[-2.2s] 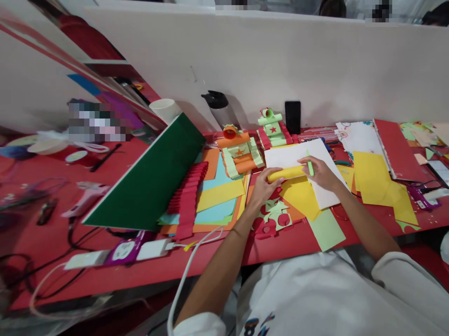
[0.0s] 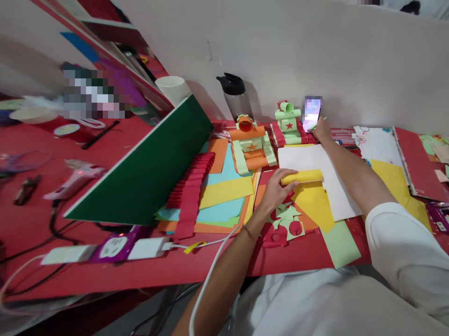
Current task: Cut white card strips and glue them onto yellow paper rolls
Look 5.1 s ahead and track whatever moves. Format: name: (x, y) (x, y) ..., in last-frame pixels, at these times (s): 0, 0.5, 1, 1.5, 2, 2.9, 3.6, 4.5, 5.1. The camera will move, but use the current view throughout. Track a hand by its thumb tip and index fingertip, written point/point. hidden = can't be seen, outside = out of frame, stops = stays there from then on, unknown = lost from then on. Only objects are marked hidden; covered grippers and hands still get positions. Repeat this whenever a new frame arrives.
light green pen: (314, 128) (313, 128) (314, 126) (331, 116) (349, 168) (313, 125) (314, 125) (317, 127) (343, 136)
right hand: (308, 132)/(316, 121) (308, 131)/(316, 122) (305, 125)/(314, 121) (325, 116)/(327, 113) (340, 164)/(335, 164) (308, 131)/(318, 121) (308, 130)/(319, 120) (306, 131)/(321, 122) (332, 135)/(335, 131)

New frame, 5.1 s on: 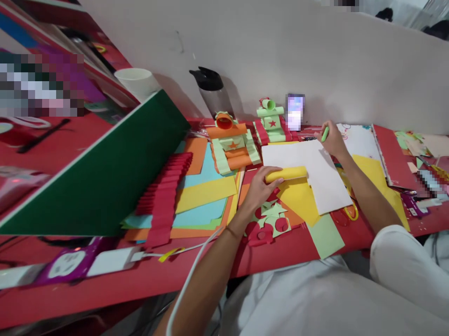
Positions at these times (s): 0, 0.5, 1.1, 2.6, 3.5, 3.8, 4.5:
light green pen: (326, 133) (300, 129) (298, 127) (313, 171) (316, 168) (330, 165) (315, 173)
left hand: (283, 178)/(282, 171) (282, 179)/(280, 173) (282, 179)/(282, 172) (284, 181)/(280, 171) (282, 180)/(278, 172) (281, 179)/(276, 171) (276, 181)/(269, 172)
right hand: (316, 133)/(318, 128) (294, 131)/(303, 122) (294, 129)/(302, 121) (303, 177)/(301, 169) (305, 172)/(304, 165) (320, 160)/(310, 163) (308, 174)/(308, 177)

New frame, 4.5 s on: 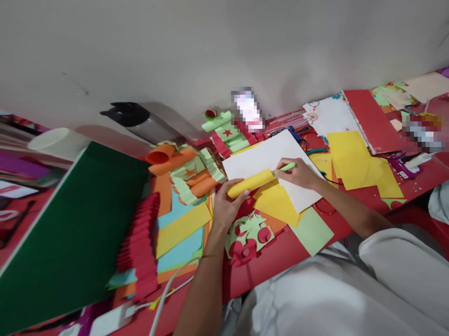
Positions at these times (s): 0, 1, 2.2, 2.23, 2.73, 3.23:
light green pen: (286, 168) (286, 168) (285, 164) (285, 165) (285, 164) (306, 150)
right hand: (278, 173)/(280, 175) (278, 173)/(280, 176) (277, 171)/(280, 175) (277, 171)/(279, 175) (278, 170)/(280, 175) (300, 154)/(297, 147)

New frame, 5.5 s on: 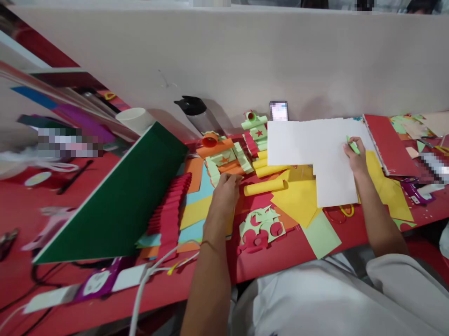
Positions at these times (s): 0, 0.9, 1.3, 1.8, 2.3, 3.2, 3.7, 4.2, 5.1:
light green pen: (354, 147) (345, 150) (346, 150) (347, 150) (346, 151) (343, 150) (291, 154) (276, 165) (279, 164)
L-shaped white card sheet: (321, 148) (309, 152) (309, 154) (309, 154) (310, 157) (309, 158) (312, 140) (309, 148) (310, 148)
left hand: (240, 180)/(242, 180) (267, 174)/(261, 170) (266, 174)/(264, 171) (269, 177)/(264, 176) (269, 180)/(265, 179) (271, 184)/(266, 184) (272, 187)/(267, 184) stops
right hand: (342, 145)/(350, 144) (335, 149)/(342, 147) (334, 149)/(342, 148) (334, 149)/(343, 148) (333, 151)/(340, 149) (335, 148)/(337, 146) (281, 162)/(283, 162) (271, 173)/(270, 174) (273, 172)/(272, 173)

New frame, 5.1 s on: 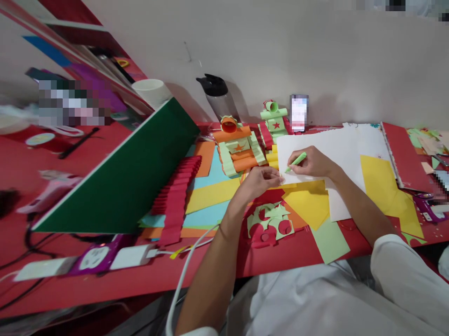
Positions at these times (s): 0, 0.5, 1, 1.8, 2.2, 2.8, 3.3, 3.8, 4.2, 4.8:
light green pen: (297, 161) (298, 160) (299, 160) (355, 124) (382, 120) (353, 120) (312, 183) (308, 184) stops
L-shaped white card sheet: (331, 149) (332, 149) (331, 148) (316, 136) (341, 132) (305, 143) (291, 138) stops
left hand: (289, 184)/(280, 179) (289, 183)/(281, 179) (288, 183)/(280, 179) (275, 167)/(269, 165) (258, 164)/(256, 163) (275, 168)/(271, 162) (269, 165)/(263, 161) stops
right hand: (290, 169)/(288, 170) (292, 167)/(290, 168) (294, 167)/(292, 168) (339, 133)/(345, 125) (363, 126)/(367, 118) (340, 122)/(337, 112) (307, 185)/(304, 182) (304, 186)/(301, 183) stops

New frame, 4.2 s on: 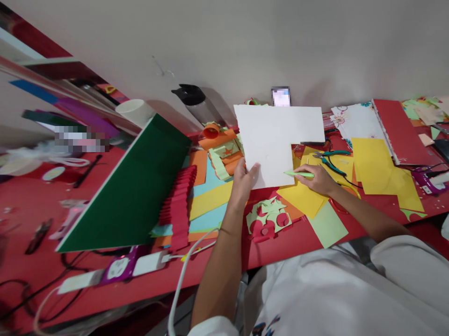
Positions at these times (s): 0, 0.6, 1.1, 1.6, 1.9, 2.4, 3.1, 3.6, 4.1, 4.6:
light green pen: (300, 175) (301, 176) (301, 176) (302, 171) (302, 174) (303, 171) (306, 165) (305, 167) (306, 166) (308, 161)
L-shaped white card sheet: (277, 132) (278, 132) (280, 132) (283, 134) (285, 135) (287, 136) (288, 136) (290, 138) (291, 139) (293, 141)
left hand: (259, 163)/(255, 160) (259, 162)/(255, 159) (259, 163)/(255, 160) (261, 164)/(257, 161) (261, 164)/(257, 160) (263, 165)/(260, 161) (264, 165)/(260, 161) (265, 166)/(262, 161) (266, 167)/(262, 163) (268, 168)/(264, 164)
right hand: (296, 178)/(293, 175) (297, 178)/(294, 178) (296, 178)/(293, 176) (298, 174)/(294, 171) (298, 174)/(295, 173) (300, 173)/(297, 171) (302, 168)/(298, 165) (302, 168)/(299, 166) (303, 166)/(300, 165) (306, 164)/(302, 162)

